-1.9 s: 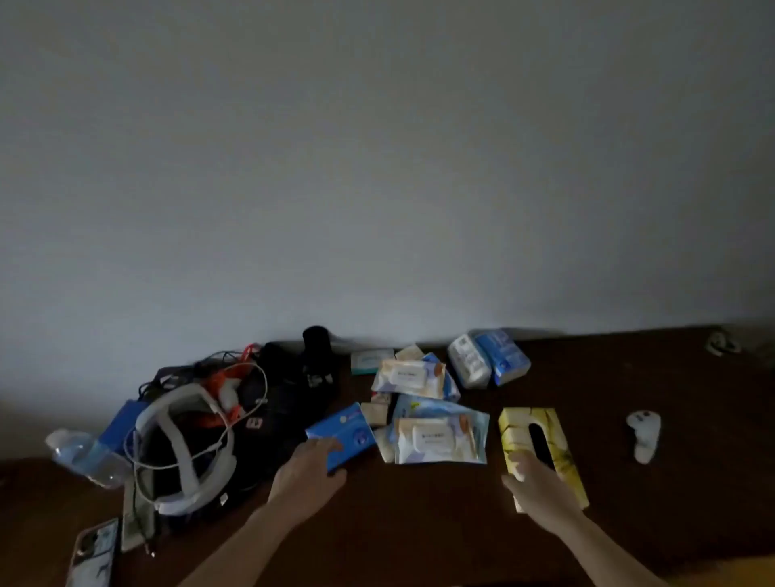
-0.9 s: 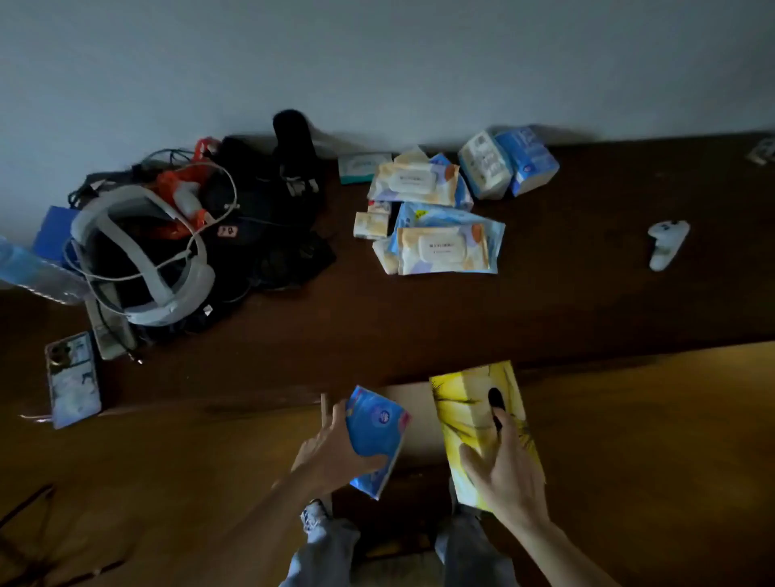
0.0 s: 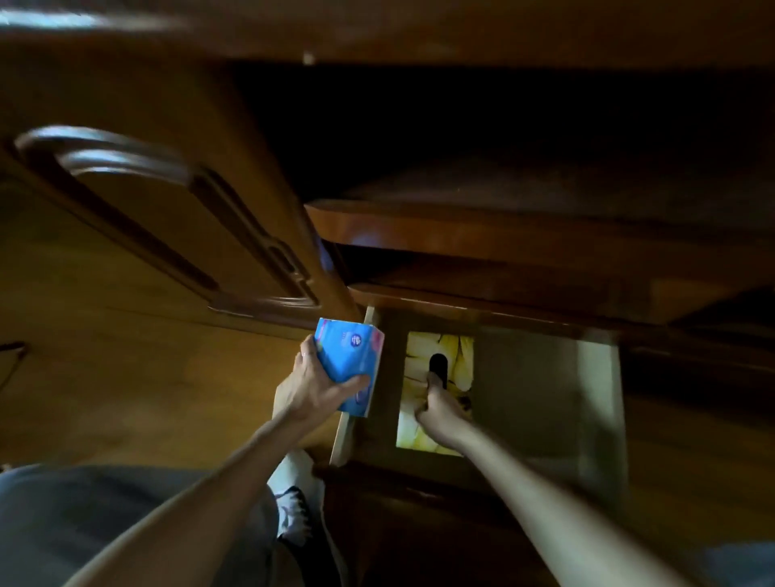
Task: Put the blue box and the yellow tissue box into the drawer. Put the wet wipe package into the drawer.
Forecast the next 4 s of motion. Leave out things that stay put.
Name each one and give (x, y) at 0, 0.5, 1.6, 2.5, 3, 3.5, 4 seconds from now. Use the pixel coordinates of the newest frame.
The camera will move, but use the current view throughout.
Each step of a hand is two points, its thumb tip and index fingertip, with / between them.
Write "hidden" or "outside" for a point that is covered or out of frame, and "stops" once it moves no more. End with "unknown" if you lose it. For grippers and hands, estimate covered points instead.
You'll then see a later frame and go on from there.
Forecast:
blue tissue pack: (348, 363) (346, 396) (420, 406) (449, 446) (455, 464) stops
yellow tissue box: (436, 391) (419, 402) (383, 471) (394, 413) (387, 425) stops
left hand: (367, 377)/(318, 339) (372, 410)/(317, 359) (405, 398)/(386, 366) (402, 433)/(393, 395) (458, 361)/(470, 316) outside outside
right hand: (422, 410)/(430, 367) (446, 407)/(454, 357) (427, 393)/(441, 371) (459, 459)/(475, 422) (586, 355)/(573, 322) outside outside

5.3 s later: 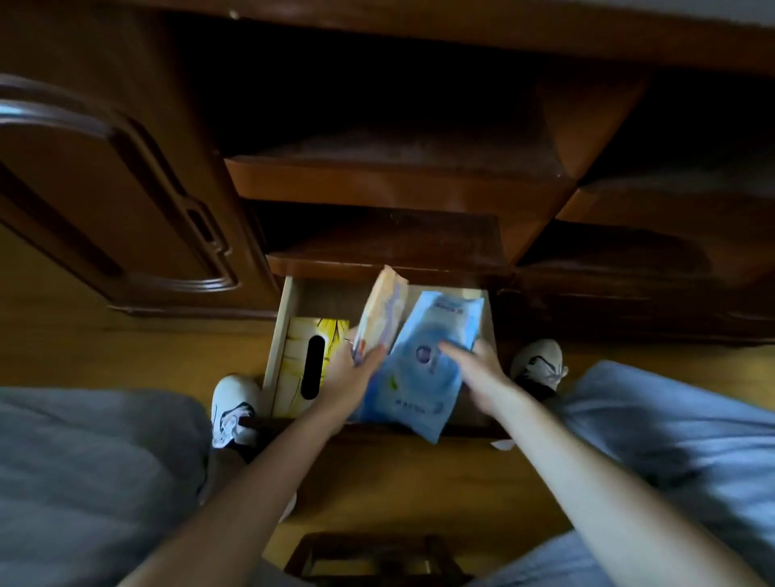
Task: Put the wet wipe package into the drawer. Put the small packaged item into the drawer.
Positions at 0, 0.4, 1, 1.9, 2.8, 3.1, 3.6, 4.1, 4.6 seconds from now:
large light blue wet wipe pack: (426, 361) (437, 358) (442, 364) (445, 343) stops
cream wet wipe pack with white lid: (379, 315) (336, 316) (356, 332) (452, 390) (455, 385) (450, 379) (458, 376) stops
left hand: (383, 348)/(377, 343) (343, 344)/(328, 330) (366, 367)/(343, 333) (358, 364)/(353, 348) (363, 403)/(363, 376) (363, 404)/(364, 377) (373, 352)/(377, 324) outside outside
right hand: (439, 345)/(438, 334) (441, 346)/(460, 323) (439, 398)/(428, 380) (425, 379)/(427, 330) (432, 373)/(426, 329) (426, 394)/(418, 367) (447, 326)/(424, 313) outside outside

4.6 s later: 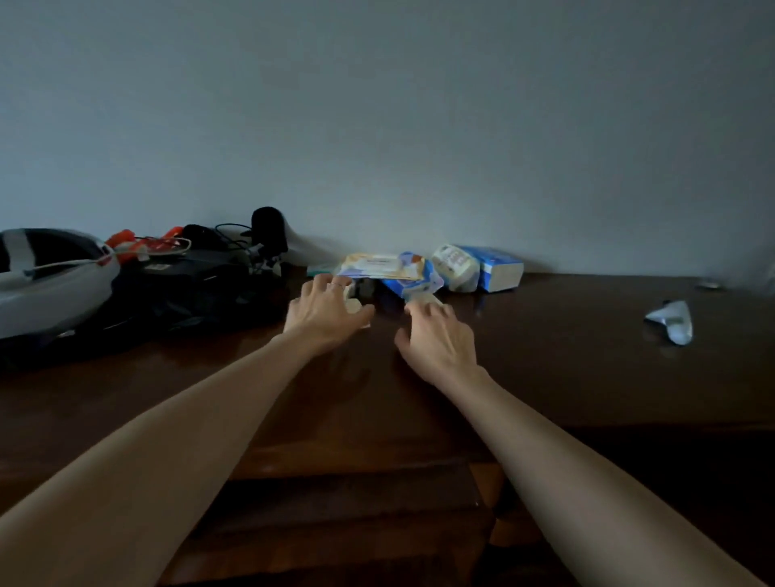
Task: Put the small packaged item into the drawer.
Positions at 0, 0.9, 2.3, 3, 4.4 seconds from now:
blue soft tissue pack with pink trim: (414, 283) (409, 355) hidden hidden hidden
bunch of cream pocket tissue packs: (352, 310) (322, 401) outside outside outside
left hand: (371, 309)/(347, 280) (342, 417)/(316, 365) outside outside outside
right hand: (400, 329)/(409, 313) (413, 393)/(436, 378) outside outside outside

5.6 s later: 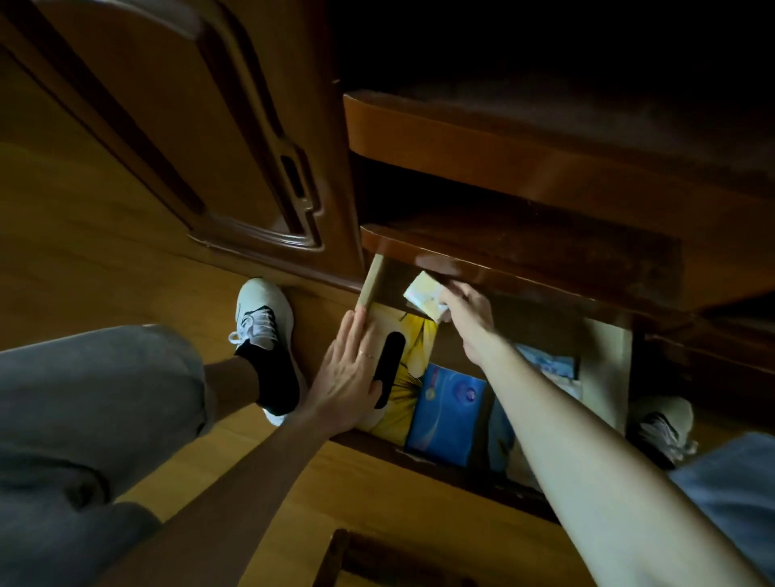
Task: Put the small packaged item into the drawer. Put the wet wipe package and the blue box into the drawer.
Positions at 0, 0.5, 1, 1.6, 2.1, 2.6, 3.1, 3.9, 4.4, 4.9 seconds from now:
cream wet wipe pack with white lid: hidden hidden hidden hidden hidden hidden hidden (530, 391) (586, 397) (566, 425)
blue soft tissue pack with pink trim: hidden hidden hidden hidden hidden hidden hidden (627, 375) (677, 393) (713, 425)
bunch of cream pocket tissue packs: (429, 295) (398, 297) stops
left hand: (376, 377)/(369, 316) (387, 391)/(379, 325) (389, 394)/(383, 324) (385, 396)/(387, 329) (702, 33)/(771, 0) unknown
right hand: (439, 298)/(441, 285) (406, 296)/(417, 286) (404, 302)/(426, 298) (455, 311)/(459, 313) outside unknown

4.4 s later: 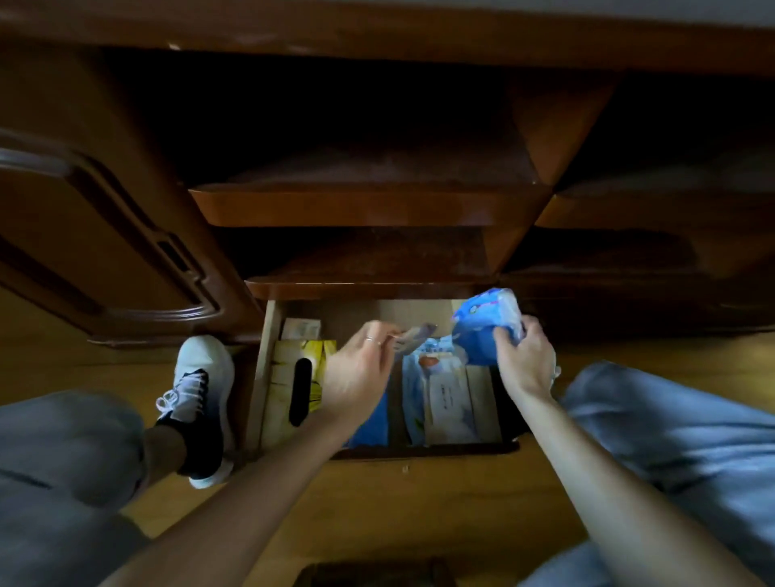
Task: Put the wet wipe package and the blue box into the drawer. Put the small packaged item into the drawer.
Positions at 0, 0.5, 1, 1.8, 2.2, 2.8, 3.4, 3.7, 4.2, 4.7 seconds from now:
cream wet wipe pack with white lid: (406, 339) (443, 381) (447, 388) (439, 399) stops
blue soft tissue pack with pink trim: (487, 324) (514, 337) (503, 336) (371, 356) (369, 338) (358, 341) (353, 347) stops
left hand: (389, 339)/(391, 331) (442, 396)/(455, 372) (439, 377)/(437, 352) (367, 367)/(351, 363) (306, 359)/(299, 349) (321, 393)/(310, 361) (303, 27)/(322, 30) outside outside outside
right hand: (501, 328)/(511, 323) (520, 343)/(533, 339) (502, 346)/(510, 341) (388, 355)/(404, 345) (387, 327)/(399, 310) (368, 347)/(379, 357) (478, 46)/(460, 42) outside outside outside

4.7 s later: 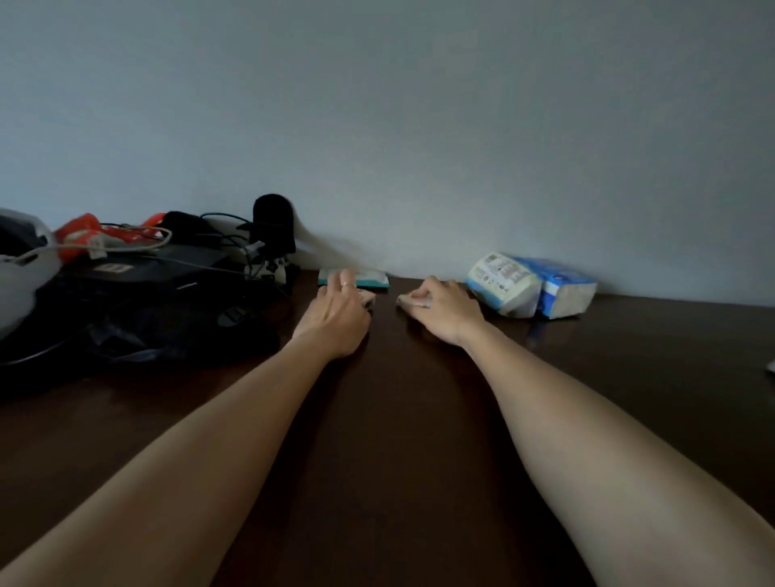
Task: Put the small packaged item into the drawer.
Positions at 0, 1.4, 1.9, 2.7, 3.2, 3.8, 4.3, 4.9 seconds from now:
white pocket tissue packs: (363, 299) outside outside outside outside outside outside outside
pocket tissue pack with red print: (418, 300) outside outside outside outside outside outside outside
left hand: (363, 307)/(351, 280) outside outside outside outside outside outside unknown
right hand: (403, 302)/(414, 299) outside outside outside outside outside outside outside

